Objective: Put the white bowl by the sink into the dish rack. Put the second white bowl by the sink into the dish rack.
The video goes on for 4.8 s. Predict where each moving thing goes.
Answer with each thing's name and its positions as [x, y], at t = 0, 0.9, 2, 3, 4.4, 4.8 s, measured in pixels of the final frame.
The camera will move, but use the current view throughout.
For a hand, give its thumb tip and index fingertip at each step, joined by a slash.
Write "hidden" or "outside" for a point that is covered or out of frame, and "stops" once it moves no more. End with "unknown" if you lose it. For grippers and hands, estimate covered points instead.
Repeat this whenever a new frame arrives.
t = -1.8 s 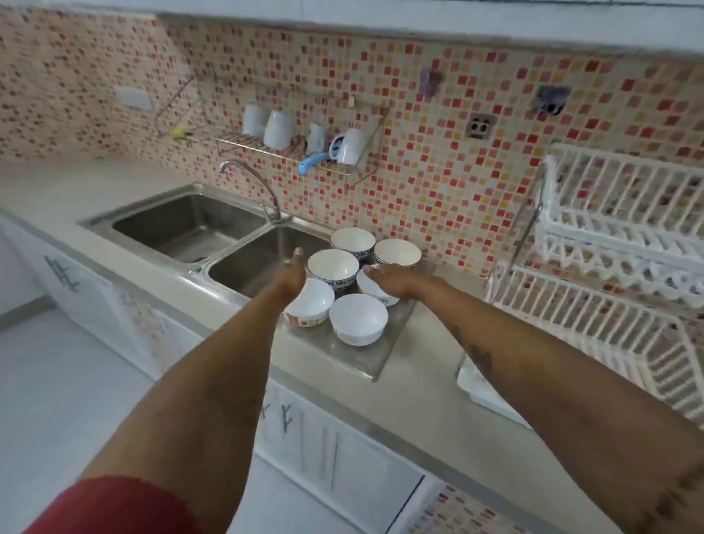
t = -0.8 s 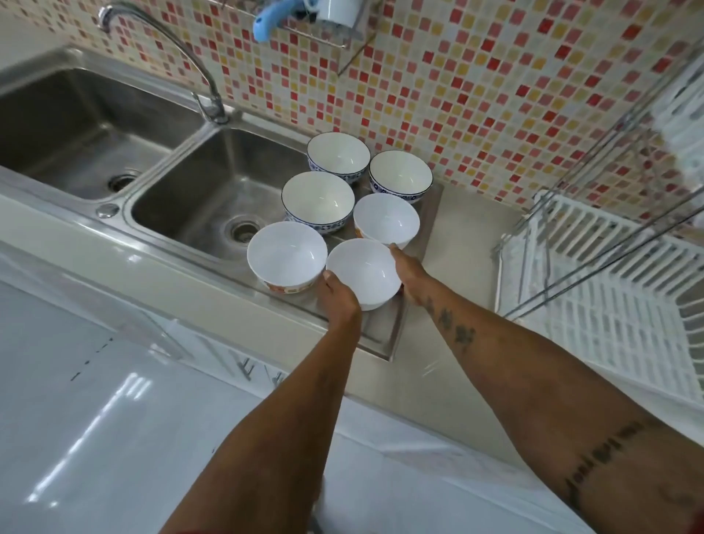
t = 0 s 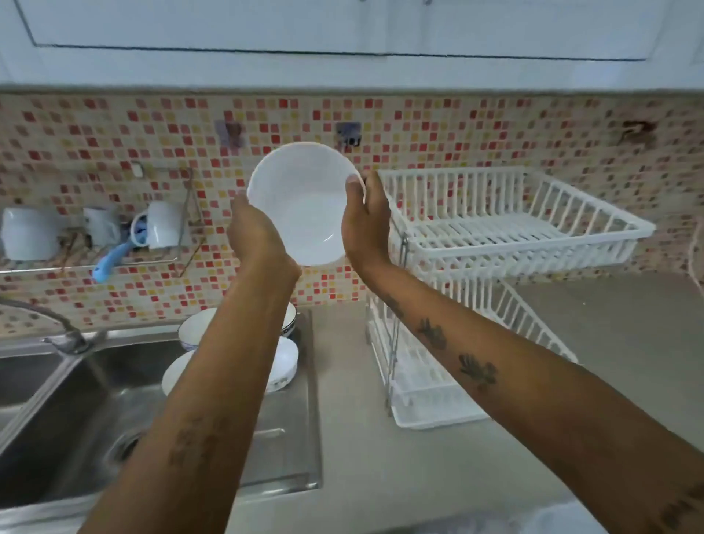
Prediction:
white bowl with red cartoon print: [306, 204] [577, 174] [557, 220] stops
white bowl with orange and green print: [184, 442] [184, 442] [184, 442] [184, 442] [273, 213] [511, 146]
left hand: [251, 196]/[268, 197] [593, 189]/[543, 161] [489, 158]/[451, 149] [46, 444]/[99, 449] [210, 221]/[235, 207] [494, 124]/[518, 132]
right hand: [353, 181]/[343, 192] [588, 134]/[563, 172] [529, 142]/[519, 161] [204, 390]/[204, 398] [319, 188]/[305, 190] [559, 130]/[555, 137]

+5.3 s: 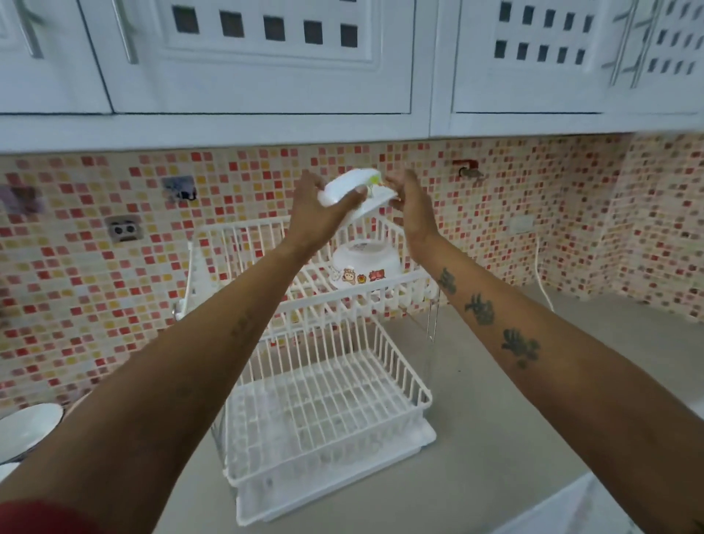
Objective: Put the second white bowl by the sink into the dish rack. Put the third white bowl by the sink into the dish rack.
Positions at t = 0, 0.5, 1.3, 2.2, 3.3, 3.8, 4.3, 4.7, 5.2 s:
white bowl with orange and green print: [357, 193] [369, 239] [359, 267] stops
white bowl with colorful print: [69, 472] [69, 472] [69, 472] [69, 472] [70, 455] outside [283, 186] [361, 201] [366, 240]
left hand: [361, 187]/[329, 188] [380, 263]/[354, 232] [280, 218]/[268, 214] outside [13, 495]/[52, 478] unknown
right hand: [402, 170]/[382, 180] [375, 231]/[393, 223] [346, 210]/[346, 201] [61, 403]/[93, 406] [99, 391]/[102, 411] outside/[2, 232] [331, 136]/[311, 156] [391, 180]/[372, 202] [387, 219]/[384, 230]

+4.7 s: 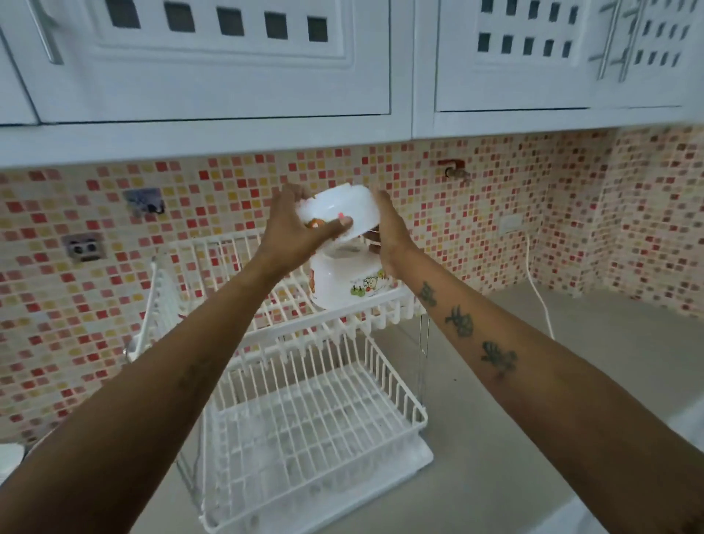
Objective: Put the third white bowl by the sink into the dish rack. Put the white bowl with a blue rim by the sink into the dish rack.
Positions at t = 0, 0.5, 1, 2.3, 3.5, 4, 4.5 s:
white bowl with colorful print: [340, 212] [349, 253] [348, 263] hidden hidden [350, 261] [350, 261]
blue-rimmed floral bowl: outside outside outside outside outside [30, 427] [192, 230]
left hand: [348, 219]/[314, 200] [354, 276]/[331, 238] [354, 287]/[332, 247] outside outside unknown
right hand: [372, 188]/[353, 211] [371, 229]/[368, 240] [370, 239]/[366, 248] outside outside unknown

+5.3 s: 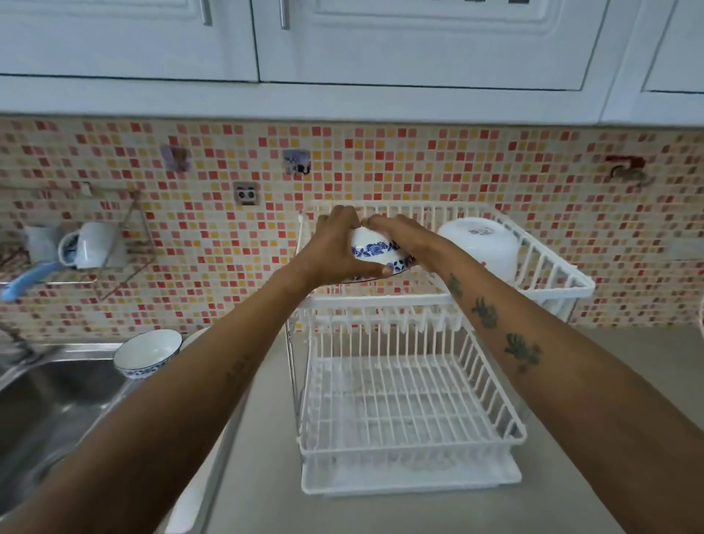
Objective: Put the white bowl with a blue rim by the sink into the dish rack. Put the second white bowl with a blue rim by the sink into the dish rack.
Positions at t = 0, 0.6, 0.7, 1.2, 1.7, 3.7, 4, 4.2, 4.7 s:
blue-rimmed floral bowl: [378, 252] [351, 276] stops
blue-rimmed bowl with dark patterned band: [194, 339] [194, 339] [194, 339] [194, 339] [194, 339] [238, 193] [296, 178] [339, 182] [370, 232]
left hand: [385, 273]/[359, 231] [378, 261]/[351, 201] [345, 210]/[313, 184] [150, 280]/[165, 300] [152, 341]/[175, 360] unknown
right hand: [363, 222]/[366, 242] [370, 216]/[372, 199] [352, 182]/[349, 179] [115, 211]/[126, 229] [224, 311]/[225, 327] [296, 151]/[281, 136] [340, 126]/[336, 152] [390, 136]/[368, 192] [383, 197]/[383, 213]

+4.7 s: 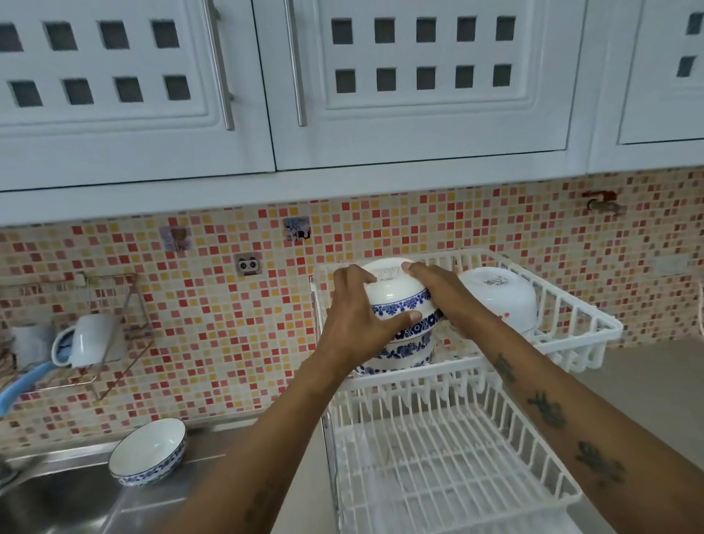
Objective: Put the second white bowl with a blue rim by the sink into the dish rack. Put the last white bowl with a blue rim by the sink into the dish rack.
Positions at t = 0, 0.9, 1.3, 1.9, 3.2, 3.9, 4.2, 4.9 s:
blue-rimmed bowl with dark patterned band: [396, 299] [399, 328] [402, 327] [396, 338] stops
blue-rimmed patterned bowl: [148, 451] [148, 451] [148, 451] [148, 451] [154, 449] [153, 421] [124, 358] [393, 265]
left hand: [416, 312]/[373, 277] [415, 351]/[373, 298] [416, 351]/[373, 300] [170, 337]/[174, 353] [137, 461]/[129, 464] [130, 448]/[124, 421] [77, 355]/[130, 334] [356, 219]/[382, 245]
right hand: [402, 263]/[399, 275] [406, 298]/[401, 307] [406, 293]/[402, 303] [196, 273]/[199, 290] [165, 460]/[180, 438] [183, 431]/[191, 397] [196, 349]/[181, 306] [472, 209]/[423, 245]

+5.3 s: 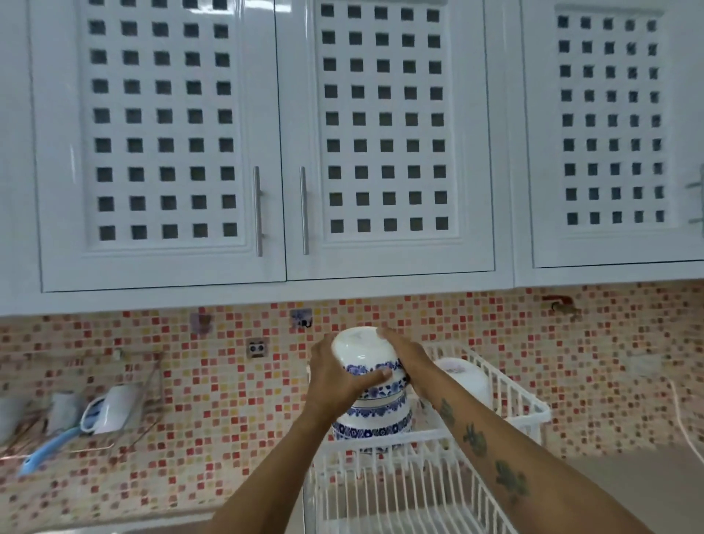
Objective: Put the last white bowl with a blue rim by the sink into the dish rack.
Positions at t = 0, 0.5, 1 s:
blue-rimmed patterned bowl: [368, 361] [370, 379] [369, 388]
left hand: [391, 371]/[353, 339] [393, 392]/[352, 355] [377, 368]/[352, 365]
right hand: [375, 327]/[376, 349] [383, 353]/[377, 365] [381, 360]/[376, 375]

